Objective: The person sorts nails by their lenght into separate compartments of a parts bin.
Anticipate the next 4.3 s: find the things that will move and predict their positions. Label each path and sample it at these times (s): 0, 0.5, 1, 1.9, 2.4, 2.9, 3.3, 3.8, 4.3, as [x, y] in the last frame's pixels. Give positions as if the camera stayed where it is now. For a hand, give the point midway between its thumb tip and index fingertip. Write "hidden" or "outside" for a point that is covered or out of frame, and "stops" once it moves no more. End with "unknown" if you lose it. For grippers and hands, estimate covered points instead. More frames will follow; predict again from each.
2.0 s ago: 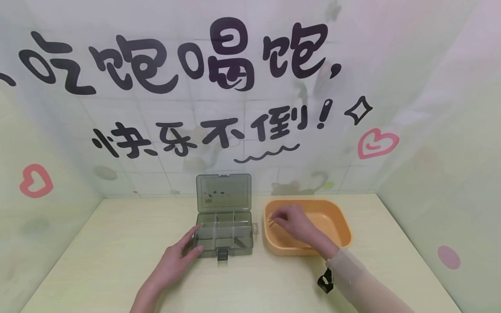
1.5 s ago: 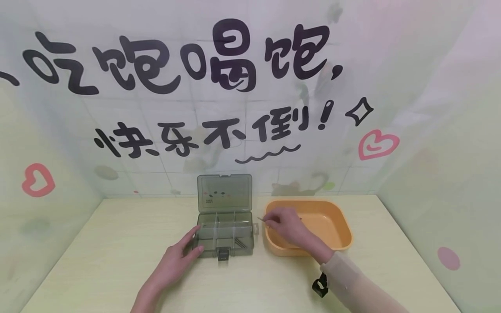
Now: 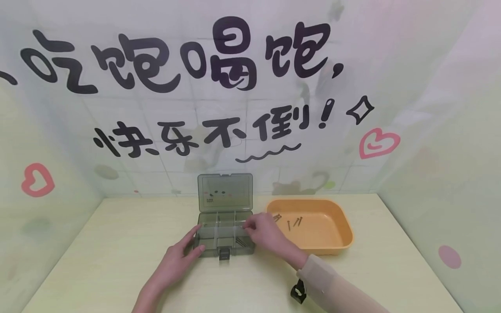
right hand: [238, 229] [238, 229] [242, 225] [261, 220] [268, 218] [272, 218] stops

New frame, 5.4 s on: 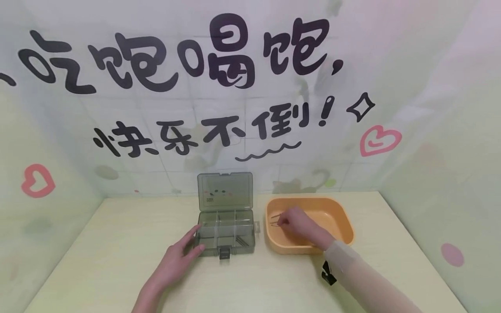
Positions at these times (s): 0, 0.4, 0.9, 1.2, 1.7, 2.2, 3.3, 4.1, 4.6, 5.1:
dark metal nail: [274, 223] [275, 223] [278, 218] [279, 213] [274, 210] [261, 209] [241, 223] [244, 224] hidden hidden
right hand: [273, 225] [274, 225] [273, 220] [273, 215] [269, 211] [258, 213] [239, 226] [240, 224] [245, 220] [266, 208]

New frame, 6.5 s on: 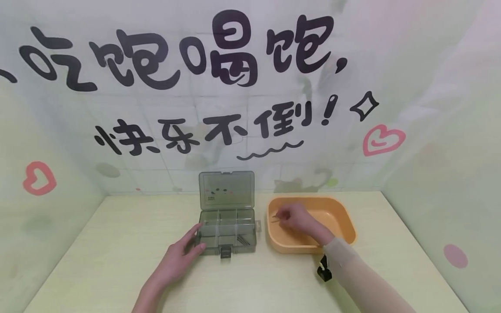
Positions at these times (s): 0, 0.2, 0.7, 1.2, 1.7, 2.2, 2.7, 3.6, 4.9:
dark metal nail: [275, 221] [275, 222] [275, 223] [275, 221] [275, 219] [276, 218] [275, 213] [266, 212] [229, 220]
right hand: [271, 220] [272, 222] [271, 222] [271, 222] [270, 220] [273, 218] [273, 215] [263, 215] [226, 221]

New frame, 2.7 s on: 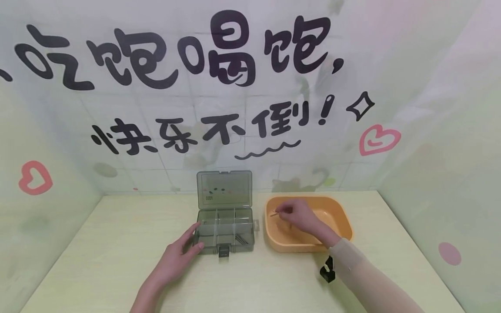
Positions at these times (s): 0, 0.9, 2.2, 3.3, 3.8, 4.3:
dark metal nail: [273, 212] [264, 211] [227, 220] [231, 224] [225, 242] [225, 242]
right hand: [271, 214] [261, 214] [224, 221] [228, 224] [246, 219] [265, 217]

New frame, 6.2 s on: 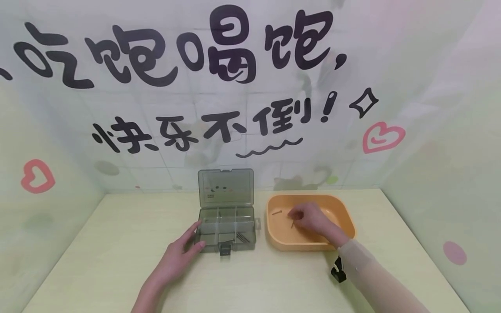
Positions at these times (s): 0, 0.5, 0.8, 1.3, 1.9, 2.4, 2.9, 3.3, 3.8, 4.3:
dark metal nail: [293, 223] [291, 225] [289, 222] [291, 219] [288, 221] [285, 219] [276, 216] [267, 211] [252, 216] [235, 220]
right hand: [285, 220] [284, 222] [285, 221] [283, 217] [282, 219] [282, 218] [274, 217] [264, 212] [251, 218] [232, 223]

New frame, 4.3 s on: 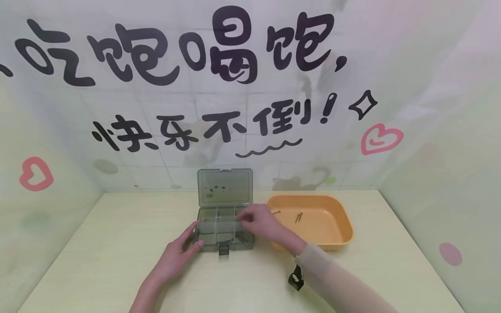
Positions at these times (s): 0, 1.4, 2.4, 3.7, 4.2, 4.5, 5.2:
right hand: [232, 222] [232, 220] [262, 206] [272, 213] [271, 216] stops

